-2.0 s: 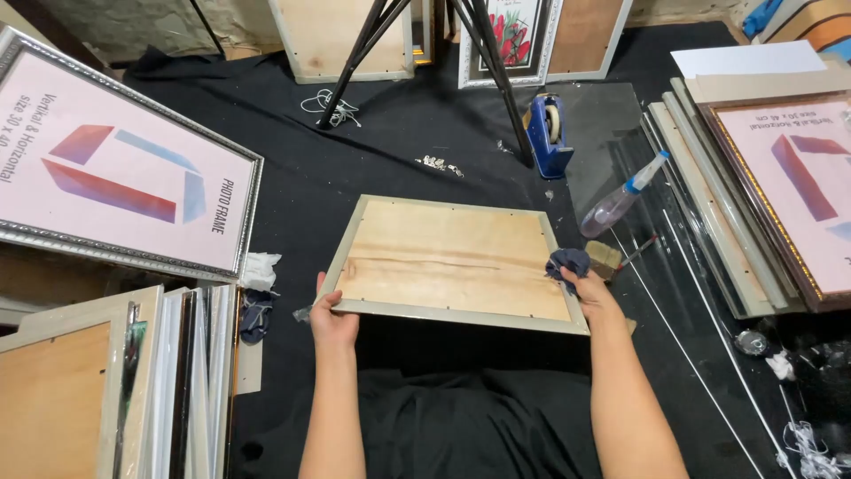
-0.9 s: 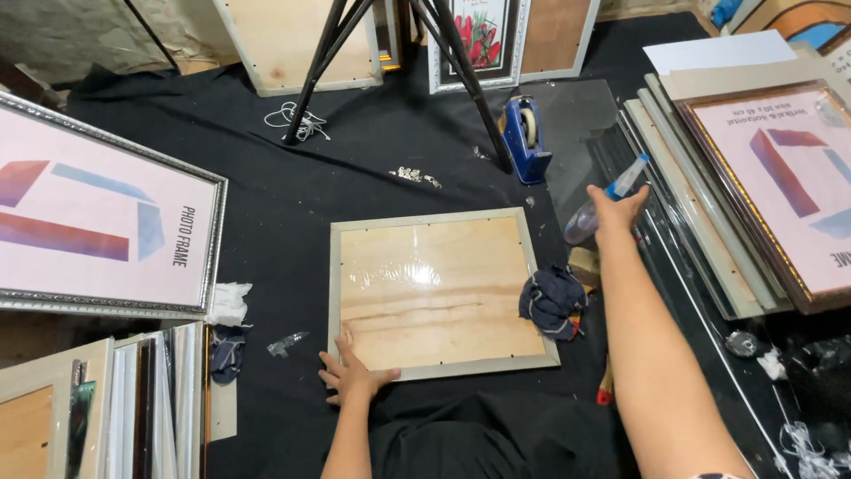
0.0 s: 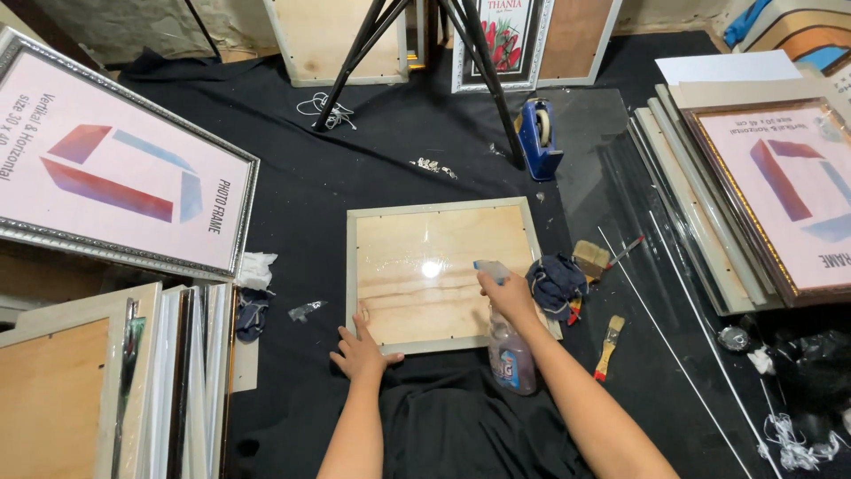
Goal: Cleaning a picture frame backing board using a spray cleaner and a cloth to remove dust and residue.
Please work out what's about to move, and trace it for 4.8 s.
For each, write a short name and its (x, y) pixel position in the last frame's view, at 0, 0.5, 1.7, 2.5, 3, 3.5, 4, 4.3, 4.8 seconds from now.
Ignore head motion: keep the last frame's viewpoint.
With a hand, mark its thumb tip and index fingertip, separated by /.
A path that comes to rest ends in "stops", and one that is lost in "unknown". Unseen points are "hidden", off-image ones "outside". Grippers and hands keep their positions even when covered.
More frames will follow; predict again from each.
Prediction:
dark blue wiping cloth: (557, 282) (557, 282) (504, 264) (505, 288) (364, 312) (503, 313) (367, 303) (509, 273) (346, 286)
clear spray bottle with blue collar: (508, 339) (512, 304) (608, 202) stops
left hand: (403, 359)/(353, 316) (398, 356)/(352, 315) (400, 355)/(352, 312) (399, 355)/(354, 312) (354, 307)/(334, 307) (365, 309)/(352, 316) (354, 316)/(342, 314) (359, 321)/(342, 315) (348, 330)/(321, 313)
right hand: (476, 276)/(480, 295) (492, 254)/(505, 248) (507, 272)/(498, 247) (511, 302)/(512, 278) (361, 344)/(350, 324) (520, 333)/(497, 319) (372, 334)/(359, 315) (512, 293)/(515, 273) (363, 304)/(359, 281)

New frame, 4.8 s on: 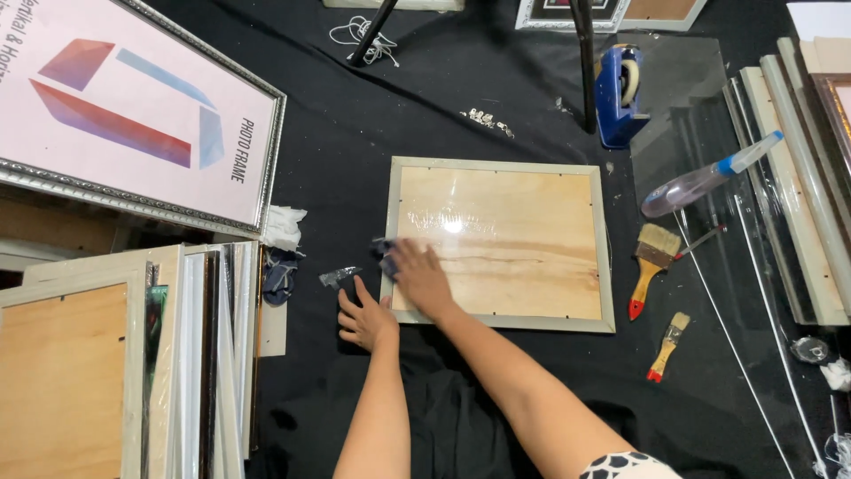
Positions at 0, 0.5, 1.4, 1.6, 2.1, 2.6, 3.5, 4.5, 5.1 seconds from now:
dark blue wiping cloth: (387, 254) (556, 231) (457, 197) (410, 192) (490, 166) (495, 157) (398, 214) (525, 234) (401, 284)
left hand: (383, 298)/(355, 278) (431, 285)/(388, 257) (447, 303)/(389, 262) (445, 303)/(389, 264) (447, 301)/(391, 263) (445, 300)/(389, 262) (443, 301)/(388, 262) (441, 302)/(386, 262) (399, 309)/(386, 278)
right hand: (401, 271)/(398, 246) (537, 241)/(546, 224) (451, 212)/(446, 200) (408, 216)/(406, 194) (468, 187)/(482, 169) (492, 177)/(495, 156) (412, 233)/(401, 213) (525, 256)/(528, 232) (404, 300)/(396, 286)

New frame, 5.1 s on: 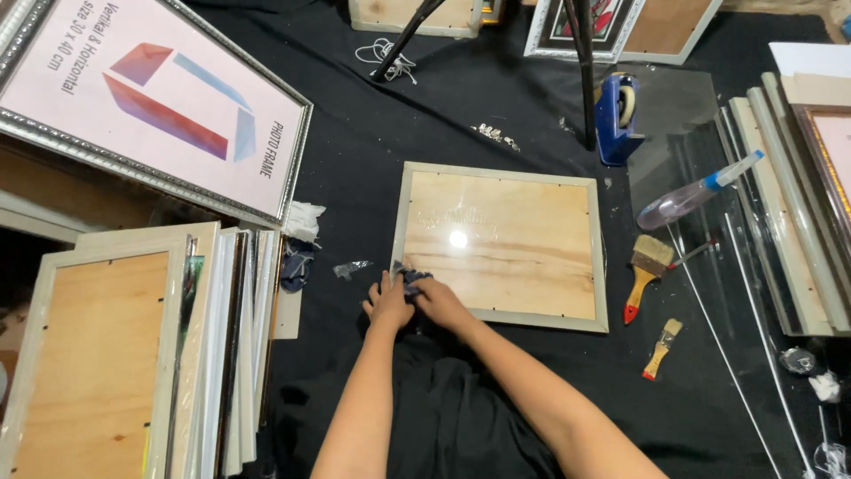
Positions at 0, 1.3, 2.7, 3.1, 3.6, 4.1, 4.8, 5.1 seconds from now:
dark blue wiping cloth: (414, 281) (583, 255) (443, 297) (578, 268) (441, 237) (427, 229) (538, 195) (416, 173)
left hand: (410, 305)/(399, 275) (421, 303)/(396, 268) (405, 269)/(394, 274) (433, 295)/(395, 268) (429, 311)/(388, 272) (443, 305)/(418, 260) (446, 308)/(414, 256) (444, 308)/(412, 257)
right hand: (415, 295)/(408, 282) (573, 270)/(584, 251) (440, 333)/(426, 311) (542, 276)/(560, 258) (446, 252)/(440, 230) (415, 252)/(411, 229) (517, 202)/(529, 186) (403, 194)/(403, 176)

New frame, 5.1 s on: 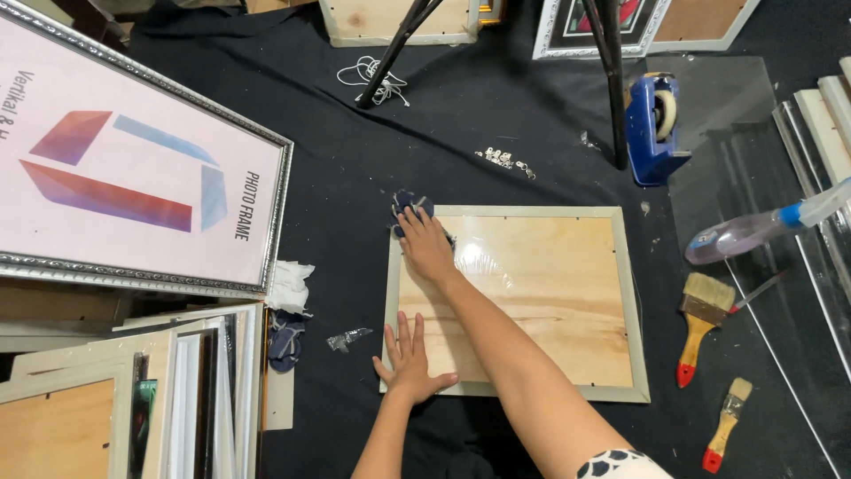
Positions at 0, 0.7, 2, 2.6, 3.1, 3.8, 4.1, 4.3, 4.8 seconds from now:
dark blue wiping cloth: (415, 212) (569, 217) (437, 280) (434, 330) (605, 339) (401, 325) (398, 293) (415, 253) (431, 349)
left hand: (457, 378)/(416, 316) (459, 378)/(418, 314) (455, 377)/(410, 316) (399, 327)/(377, 307) (370, 313)/(366, 302) (357, 307)/(365, 317) (397, 318)/(380, 319) (410, 346)/(388, 334) (393, 331)/(380, 313)
right hand: (402, 238)/(400, 215) (548, 228)/(562, 210) (433, 307)/(420, 282) (401, 363)/(389, 339) (604, 380)/(594, 346) (404, 364)/(385, 356) (406, 308)/(388, 290) (410, 271)/(404, 245) (425, 378)/(408, 352)

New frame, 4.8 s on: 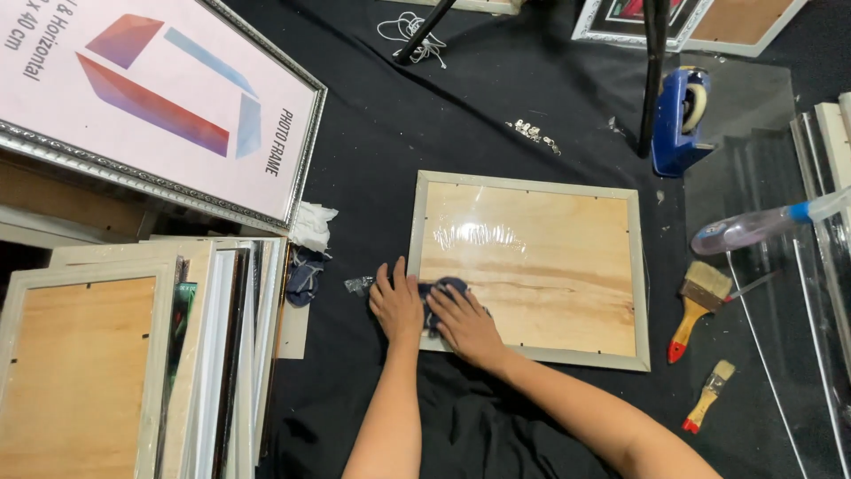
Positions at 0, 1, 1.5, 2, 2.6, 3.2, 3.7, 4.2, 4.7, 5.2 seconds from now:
dark blue wiping cloth: (444, 298) (465, 281) (492, 259) (531, 192) (555, 279) (598, 318) (603, 191) (603, 321) (610, 198) (569, 287)
left hand: (409, 277)/(398, 259) (426, 277)/(416, 252) stops
right hand: (435, 324)/(422, 298) (472, 303)/(460, 277) (489, 284)/(482, 254) (521, 207)/(528, 183) (555, 297)/(552, 268) (589, 342)/(587, 309) (594, 196)/(611, 174) (601, 345)/(600, 313) (596, 208)/(610, 184) (571, 303)/(560, 274)

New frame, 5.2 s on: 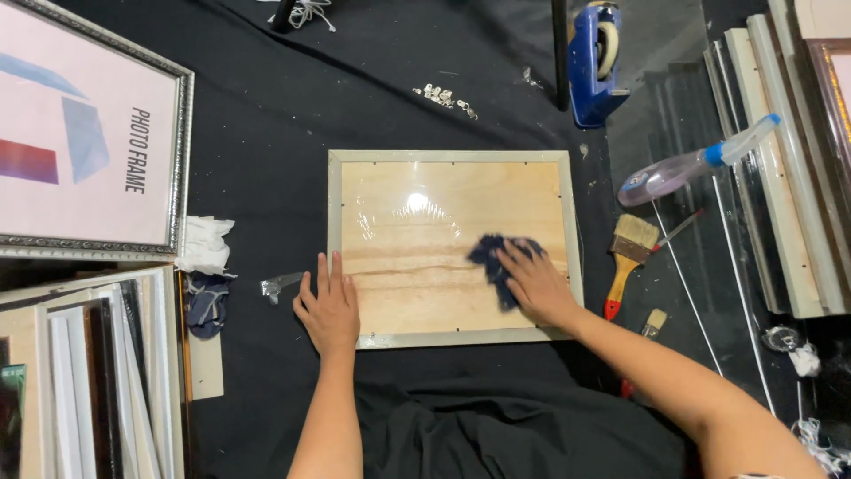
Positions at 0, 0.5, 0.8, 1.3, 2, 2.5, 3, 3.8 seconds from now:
dark blue wiping cloth: (504, 265) (449, 237) (423, 271) (383, 265) (344, 200) (513, 278) (334, 250) (346, 195)
left hand: (345, 279)/(337, 252) (343, 281)/(333, 254) (345, 280)/(334, 253) (343, 281)/(322, 256) (345, 282)/(313, 263) (341, 283)/(325, 261) (351, 284)/(313, 263) (371, 283)/(352, 255)
right hand: (508, 281)/(494, 253) (444, 262)/(435, 231) (429, 286)/(413, 259) (383, 288)/(368, 260) (343, 221)/(326, 195) (516, 300)/(503, 271) (335, 275)/(322, 247) (335, 217)/(331, 188)

